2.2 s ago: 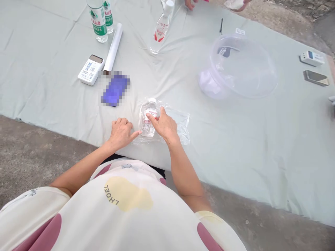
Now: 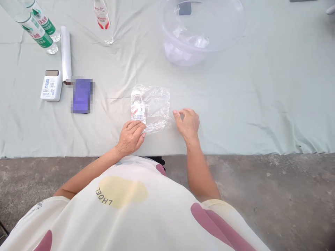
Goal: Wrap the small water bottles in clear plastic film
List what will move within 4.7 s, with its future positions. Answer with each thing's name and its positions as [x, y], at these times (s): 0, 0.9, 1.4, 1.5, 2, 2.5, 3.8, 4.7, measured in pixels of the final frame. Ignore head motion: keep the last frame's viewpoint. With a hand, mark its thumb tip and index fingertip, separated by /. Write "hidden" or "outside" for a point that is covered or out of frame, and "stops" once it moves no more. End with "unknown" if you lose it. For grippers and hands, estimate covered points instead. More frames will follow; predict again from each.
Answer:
small water bottle with red and white label: [138, 109] [140, 109] [144, 107] [146, 107] [148, 107] [150, 107] [154, 110] [169, 114]
clear plastic film sheet: [152, 109] [154, 113] [156, 112] [158, 113] [158, 113] [158, 111] [159, 115] [170, 116]
left hand: [143, 133]/[148, 129] [138, 127]/[148, 127] [148, 126]/[157, 126] [150, 125]/[159, 126] [151, 124]/[162, 124] [156, 125]/[167, 125] [158, 133]/[164, 134] [183, 150]/[187, 149]
right hand: [173, 110]/[174, 114] [164, 137]/[168, 140] [169, 134]/[174, 137] [173, 136]/[177, 139] [168, 136]/[169, 134] [172, 139]/[172, 140] [159, 94]/[158, 97] [172, 92]/[172, 87]

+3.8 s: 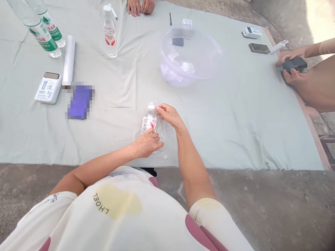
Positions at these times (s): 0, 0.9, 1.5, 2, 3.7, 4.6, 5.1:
small water bottle with red and white label: [150, 122] [165, 127] [169, 133] [153, 126] [135, 44] stops
clear plastic film sheet: [154, 127] [165, 129] [168, 136] [152, 126] [135, 45] stops
left hand: [153, 144]/[158, 145] [175, 162]/[178, 162] [152, 144]/[153, 139] [141, 121]/[150, 124] [135, 115]/[140, 114] stops
right hand: [156, 108]/[155, 110] [168, 108]/[168, 103] [167, 120]/[172, 107] [152, 122]/[170, 101] unknown

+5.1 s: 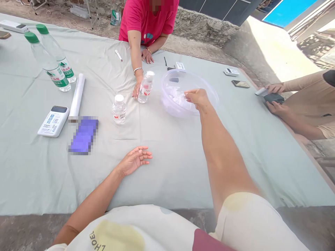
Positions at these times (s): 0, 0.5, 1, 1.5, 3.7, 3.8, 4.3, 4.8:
clear plastic film sheet: [182, 98] [210, 111] [150, 168] [146, 165] [136, 172] [134, 168] [136, 169] [141, 169]
left hand: [142, 151]/[147, 149] [141, 151]/[145, 149] [145, 162]/[141, 158] [142, 166]/[138, 162] [146, 190]/[143, 189] [141, 182]/[139, 181] [117, 178]/[120, 158] [115, 182]/[119, 147]
right hand: [183, 95]/[184, 95] [191, 114]/[186, 117] [139, 194]/[137, 194] [161, 168]/[160, 170] unknown

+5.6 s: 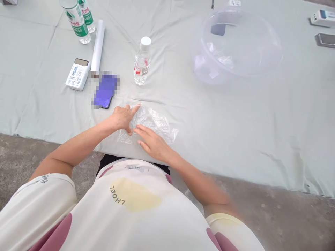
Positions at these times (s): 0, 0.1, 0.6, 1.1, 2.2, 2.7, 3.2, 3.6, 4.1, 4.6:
small water bottle with red and white label: [142, 63] [142, 63] [142, 63] [149, 56] [138, 115] [135, 117] [135, 117] [138, 115] [147, 116] [155, 116]
clear plastic film sheet: [152, 125] [151, 125] [156, 125] [151, 125] [155, 121] [150, 123] [148, 124] [154, 124] [161, 120] [166, 116]
left hand: [132, 135]/[139, 104] [132, 136]/[138, 103] [133, 135]/[136, 102] [132, 134]/[136, 103] [121, 126]/[119, 108] [123, 133]/[122, 135] [121, 130]/[120, 133] [133, 135]/[134, 137] [155, 139]/[150, 140] [169, 146]/[165, 146]
right hand: [140, 141]/[133, 131] [148, 129]/[144, 119] [183, 93]/[188, 86] [139, 63]/[144, 59] [131, 111]/[140, 116] [137, 99]/[132, 96] [135, 91]/[131, 95] [148, 98]/[142, 100] [164, 113]/[159, 106] [191, 132]/[186, 127]

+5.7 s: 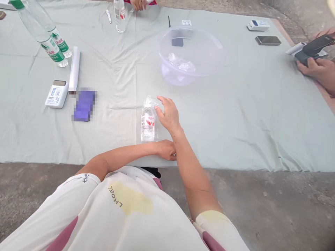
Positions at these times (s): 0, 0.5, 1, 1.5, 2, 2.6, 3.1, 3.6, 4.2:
small water bottle with red and white label: [120, 15] [120, 15] [120, 15] [120, 15] [120, 15] [120, 15] [120, 15] [120, 15] [115, 89]
small water bottle with red and white label: [148, 122] [152, 125] [157, 126] [146, 119] [133, 127] [123, 84] [130, 50] [128, 4] [128, 4]
clear plastic film sheet: [150, 123] [152, 123] [156, 126] [148, 113] [133, 127] [123, 85] [129, 49] [127, 4] [127, 4]
left hand: [176, 156]/[175, 158] [154, 158]/[155, 160] [161, 145]/[151, 138] [141, 138]/[139, 124] [122, 141]/[128, 127] [124, 107]/[140, 111] [137, 115]/[144, 116] stops
right hand: [154, 109]/[153, 101] [156, 121]/[155, 114] [157, 122]/[163, 116] [174, 116]/[179, 108] [150, 117]/[146, 108] [131, 82]/[135, 82] [138, 37]/[146, 34] [105, 40]/[101, 25] [111, 85]/[112, 82]

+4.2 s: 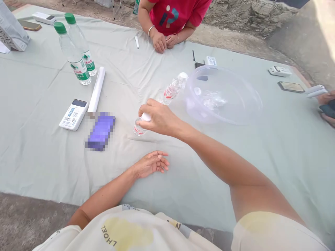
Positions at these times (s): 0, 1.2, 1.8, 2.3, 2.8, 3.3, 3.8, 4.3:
clear plastic film sheet: hidden [259, 105] [161, 179] [147, 174] [146, 174] [158, 176] [175, 173] [166, 179]
clear plastic film scrap: hidden hidden [185, 166] [176, 158] [228, 106] hidden hidden hidden
left hand: [163, 156]/[167, 156] [163, 156]/[167, 155] [164, 163]/[161, 158] [151, 162]/[150, 157] [147, 161]/[151, 157] [153, 162]/[155, 151] [144, 163]/[142, 158] [151, 165]/[152, 161]
right hand: [139, 121]/[140, 117] [276, 104]/[266, 103] [175, 188]/[171, 187] [196, 150]/[189, 147] [244, 88]/[247, 93] [162, 174]/[160, 164] [182, 181]/[180, 183] [182, 189]/[179, 189]

